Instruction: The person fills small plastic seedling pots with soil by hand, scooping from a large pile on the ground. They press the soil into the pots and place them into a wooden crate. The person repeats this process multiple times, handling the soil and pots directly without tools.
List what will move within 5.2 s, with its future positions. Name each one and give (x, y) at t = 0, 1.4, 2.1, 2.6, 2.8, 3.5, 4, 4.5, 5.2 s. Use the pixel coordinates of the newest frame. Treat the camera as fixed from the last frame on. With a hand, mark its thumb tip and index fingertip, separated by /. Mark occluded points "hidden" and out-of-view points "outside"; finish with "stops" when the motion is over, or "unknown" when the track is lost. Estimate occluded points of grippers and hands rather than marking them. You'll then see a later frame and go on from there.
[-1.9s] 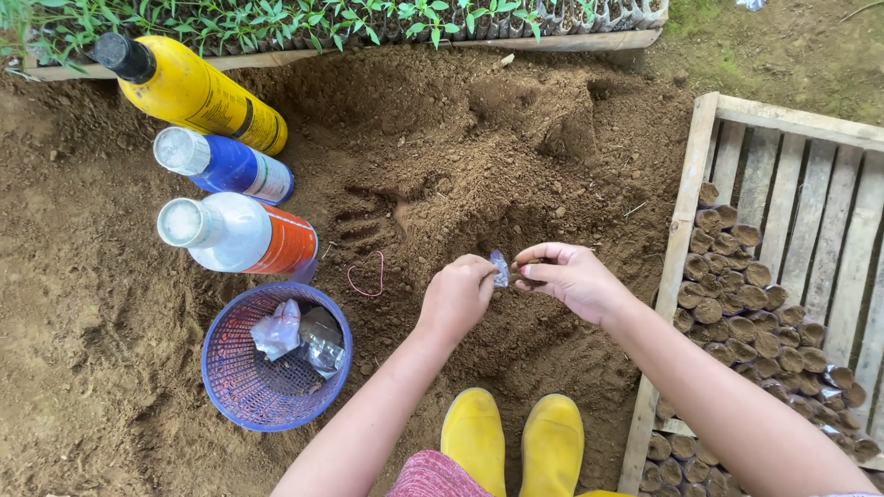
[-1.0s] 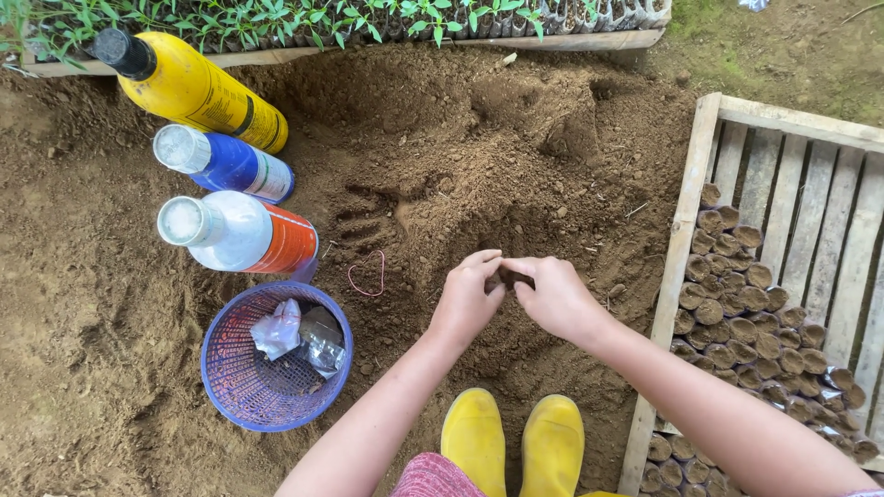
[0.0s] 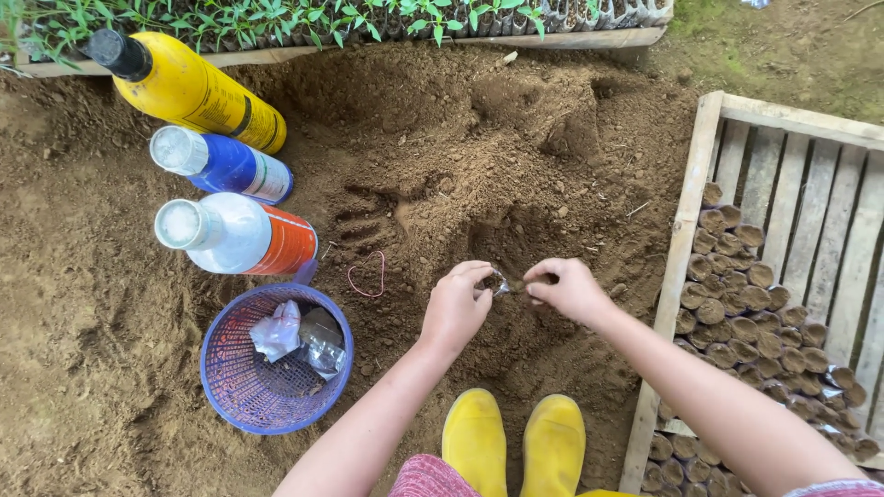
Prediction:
left hand: (487, 295)/(493, 274) (494, 292)/(498, 265) (497, 296)/(505, 277) (493, 299)/(500, 277) (492, 299)/(502, 279) (500, 301)/(512, 278) (510, 307)/(519, 258) (499, 294)/(506, 268) (503, 295)/(503, 275)
right hand: (529, 297)/(524, 285) (538, 281)/(523, 268) (526, 287)/(521, 274) (533, 280)/(521, 274) (520, 332)/(507, 295) (519, 284)/(518, 283) (529, 279)/(524, 282) (531, 287)/(521, 273) (517, 286)/(514, 272)

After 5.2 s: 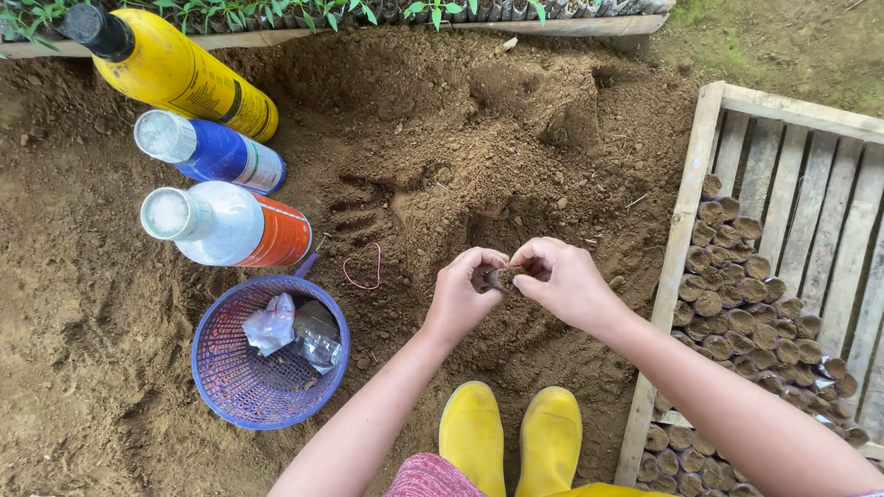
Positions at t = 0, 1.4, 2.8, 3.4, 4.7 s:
small clear plastic seedling pot: (503, 279) (506, 272) (573, 309) (557, 307) (552, 302)
left hand: (503, 288)/(503, 267) (502, 288)/(512, 254) (588, 307)/(591, 284) (564, 307)/(567, 282) (550, 305)/(547, 267)
right hand: (518, 279)/(514, 264) (553, 269)/(545, 255) (633, 346)/(589, 310) (587, 330)/(571, 307) (556, 330)/(569, 318)

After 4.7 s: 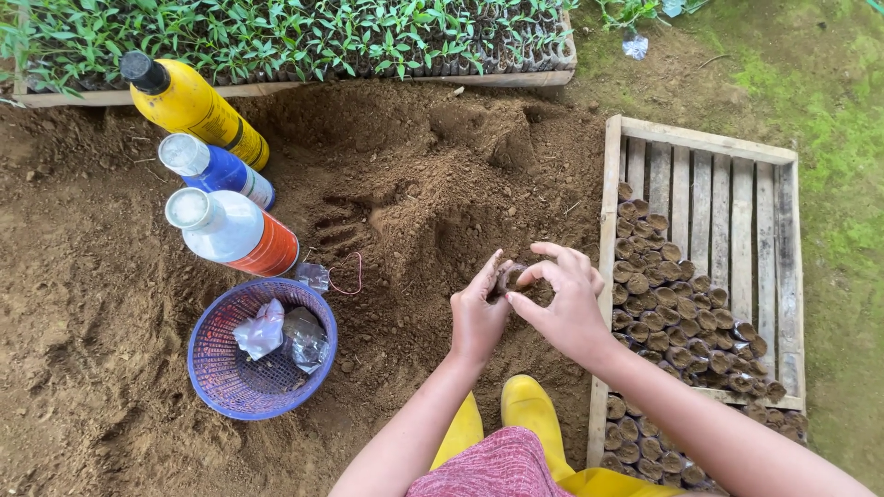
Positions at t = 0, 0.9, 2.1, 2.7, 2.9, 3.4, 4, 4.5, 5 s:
left hand: (508, 283)/(501, 249) (508, 286)/(498, 252) (509, 290)/(505, 260) (507, 290)/(502, 263) (508, 292)/(503, 262) (511, 295)/(502, 258) (514, 289)/(506, 264) stops
right hand: (513, 299)/(523, 287) (516, 287)/(525, 287) (503, 298)/(513, 294) (513, 292)/(512, 285) (515, 292)/(516, 286) (517, 293)/(521, 282) (512, 297)/(520, 293) (530, 271)/(527, 287) (519, 292)/(524, 290)

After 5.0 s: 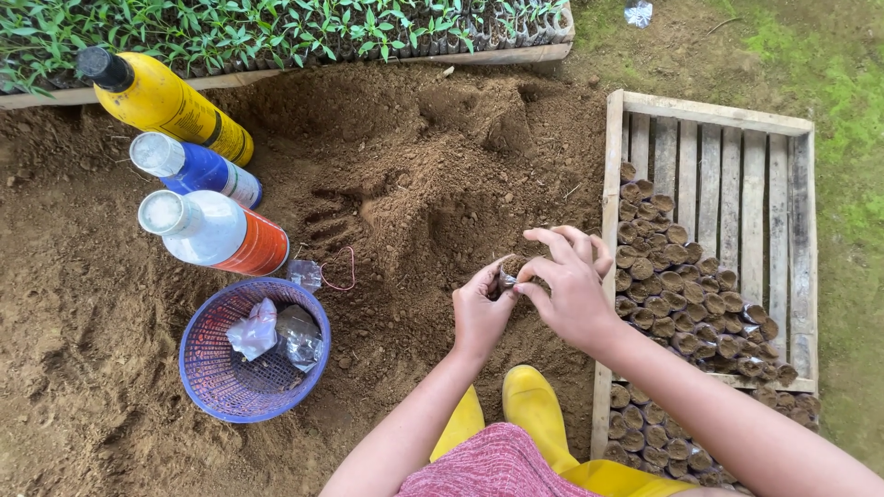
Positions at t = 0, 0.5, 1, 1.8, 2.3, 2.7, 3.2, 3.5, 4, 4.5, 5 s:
small clear plastic seedling pot: (508, 275) (514, 280) (517, 290) (486, 284) (487, 273) (496, 278) (496, 281) (492, 280) stops
left hand: (515, 288)/(511, 256) (519, 291)/(502, 246) (523, 300)/(498, 245) (492, 299)/(498, 270) (496, 297)/(492, 257) (500, 290)/(505, 258) (498, 293)/(504, 265) (504, 286)/(508, 258) (489, 286)/(491, 257) (499, 293)/(498, 259) (501, 290)/(504, 261)
right hand: (518, 284)/(524, 282) (529, 280)/(512, 260) (526, 294)/(525, 285) (511, 248)/(501, 243) (517, 284)/(512, 283) (527, 266)/(506, 265) (522, 266)/(491, 250) (507, 303)/(492, 265) (513, 315)/(494, 292) (523, 274)/(513, 265) (505, 300)/(497, 257)

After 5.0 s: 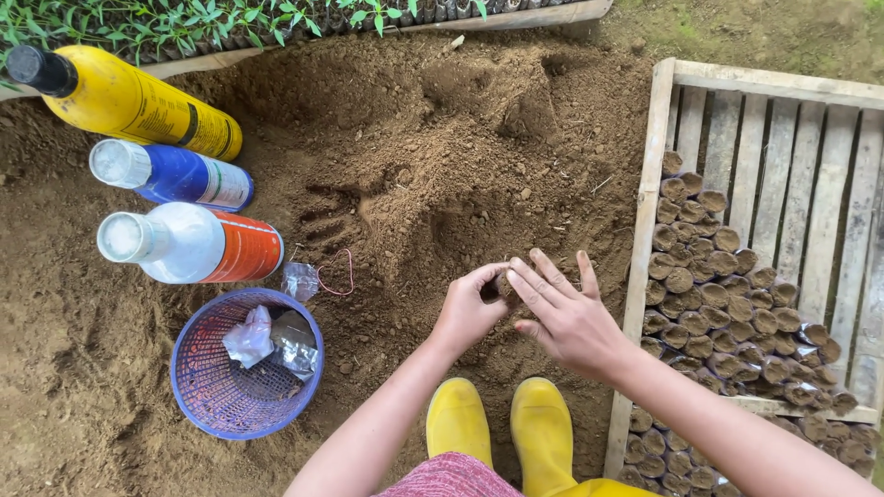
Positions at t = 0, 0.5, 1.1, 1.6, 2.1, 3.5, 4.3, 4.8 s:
small clear plastic seedling pot: (500, 286) (508, 282) (503, 285) (512, 281) (525, 254) (711, 230) (719, 225) (716, 221)
left hand: (513, 300)/(518, 268) (514, 298)/(521, 267) (514, 289)/(519, 267) (513, 298)/(522, 267) (529, 265)/(543, 243) (688, 263)/(694, 215) (654, 322)/(676, 290) (648, 323)/(661, 290)
right hand: (513, 324)/(507, 274) (514, 327)/(512, 265) (512, 344)/(509, 276) (522, 330)/(528, 261) (542, 304)/(551, 235) (704, 241)/(706, 217) (708, 221)/(712, 219) (711, 220)/(709, 208)

